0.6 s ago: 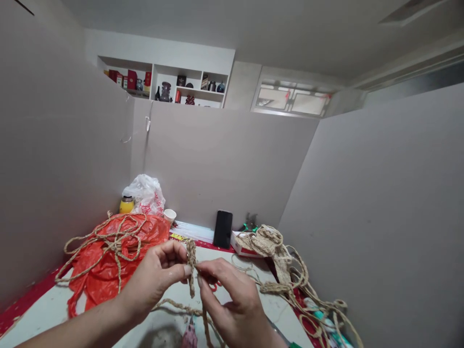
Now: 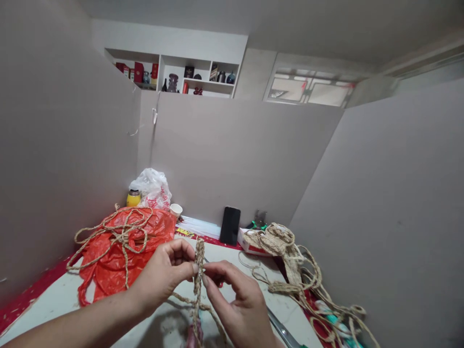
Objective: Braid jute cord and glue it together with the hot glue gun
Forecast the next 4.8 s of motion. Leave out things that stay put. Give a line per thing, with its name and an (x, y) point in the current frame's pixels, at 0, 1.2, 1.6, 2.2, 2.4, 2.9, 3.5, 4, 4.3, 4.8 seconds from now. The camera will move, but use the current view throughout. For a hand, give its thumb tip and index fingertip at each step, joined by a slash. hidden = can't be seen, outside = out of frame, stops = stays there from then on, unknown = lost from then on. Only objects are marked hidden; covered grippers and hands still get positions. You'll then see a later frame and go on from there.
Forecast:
left hand: (201, 270)/(193, 262) (204, 275)/(196, 276) (204, 274)/(194, 267) (196, 258)/(192, 260) (200, 264)/(197, 263) (206, 274)/(204, 264) (207, 274)/(200, 267) (205, 274)/(199, 265) (202, 272)/(198, 266) (206, 280)/(204, 267)
right hand: (207, 278)/(202, 277) (210, 286)/(200, 289) (211, 288)/(197, 285) (198, 297)/(194, 280) (199, 289)/(192, 291) (205, 293)/(202, 265) (208, 289)/(201, 273) (206, 299)/(200, 273) (206, 294)/(199, 275) (212, 290)/(209, 271)

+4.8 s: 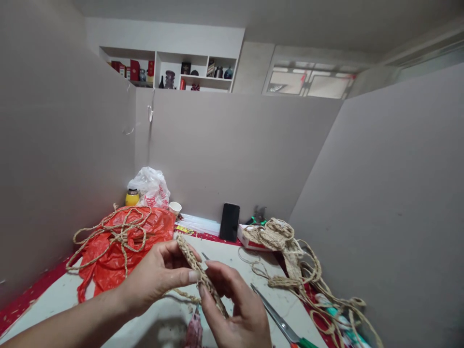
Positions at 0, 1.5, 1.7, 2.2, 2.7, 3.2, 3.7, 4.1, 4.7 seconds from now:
braided jute cord: (196, 269) (193, 258) (191, 256) (191, 258) (189, 255) (189, 278) (181, 299) (186, 293) (191, 302)
left hand: (201, 277)/(199, 264) (193, 256)/(189, 251) (192, 253)/(188, 251) (192, 252)/(188, 251) (199, 267)/(193, 252) (180, 257)/(190, 246) (199, 292)/(196, 299) (196, 272)/(198, 301) (194, 288)/(206, 321)
right hand: (208, 287)/(205, 268) (202, 282)/(196, 270) (206, 280)/(196, 273) (203, 285)/(195, 272) (209, 277)/(202, 276) (220, 292)/(211, 287) (209, 304)/(206, 314) (217, 296)/(203, 291) (224, 292)/(210, 286)

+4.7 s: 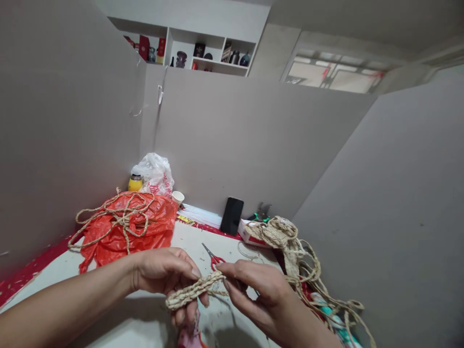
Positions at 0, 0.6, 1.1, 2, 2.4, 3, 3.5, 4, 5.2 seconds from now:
braided jute cord: (194, 290) (197, 296) (198, 284) (201, 277) (207, 276) (203, 275) (206, 257) (204, 256) (215, 290)
left hand: (198, 276)/(209, 310) (200, 285)/(209, 308) (201, 271)/(208, 284) (208, 264)/(212, 278) (207, 265)/(217, 283) (208, 271)/(209, 287) (208, 260)/(205, 266) (205, 255)/(200, 257) (218, 293)/(216, 301)
right hand: (229, 283)/(214, 276) (231, 283)/(216, 276) (248, 268)/(242, 252) (215, 259)/(201, 250) (218, 257)/(207, 257) (213, 261)/(203, 264) (210, 249)/(201, 260) (257, 317)/(255, 302) (224, 294)/(220, 295)

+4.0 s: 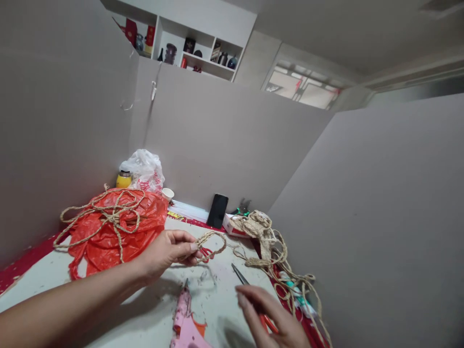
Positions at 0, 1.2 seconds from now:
braided jute cord: (200, 247) (210, 276)
left hand: (201, 246)/(196, 249) (212, 278)/(210, 285)
right hand: (243, 294)/(241, 283) (218, 278)/(214, 279)

